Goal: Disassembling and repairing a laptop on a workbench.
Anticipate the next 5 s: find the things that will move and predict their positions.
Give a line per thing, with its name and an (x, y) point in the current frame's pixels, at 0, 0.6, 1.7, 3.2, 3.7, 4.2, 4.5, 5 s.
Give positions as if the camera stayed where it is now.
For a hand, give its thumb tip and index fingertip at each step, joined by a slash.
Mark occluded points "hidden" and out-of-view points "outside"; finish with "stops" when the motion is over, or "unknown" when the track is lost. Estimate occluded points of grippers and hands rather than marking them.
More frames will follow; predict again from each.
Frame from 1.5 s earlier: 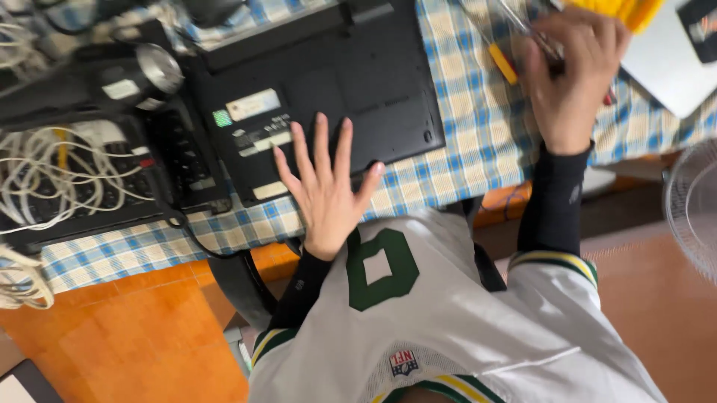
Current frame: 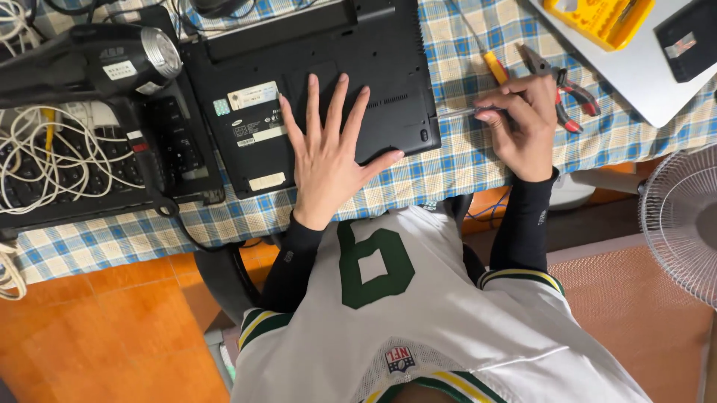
left hand: (401, 157)/(363, 93) (404, 164)/(373, 94) (401, 168)/(367, 97) (412, 156)/(388, 98) (432, 119)/(425, 106) (444, 118)/(434, 99) (446, 111)/(429, 104) (445, 106)/(427, 98)
right hand: (474, 111)/(484, 105) (471, 108)/(477, 105) (459, 120)/(468, 110) (463, 120)/(470, 107) (465, 118)/(474, 106) (465, 113)/(471, 102) (465, 116)/(469, 102) (459, 113)/(467, 104)

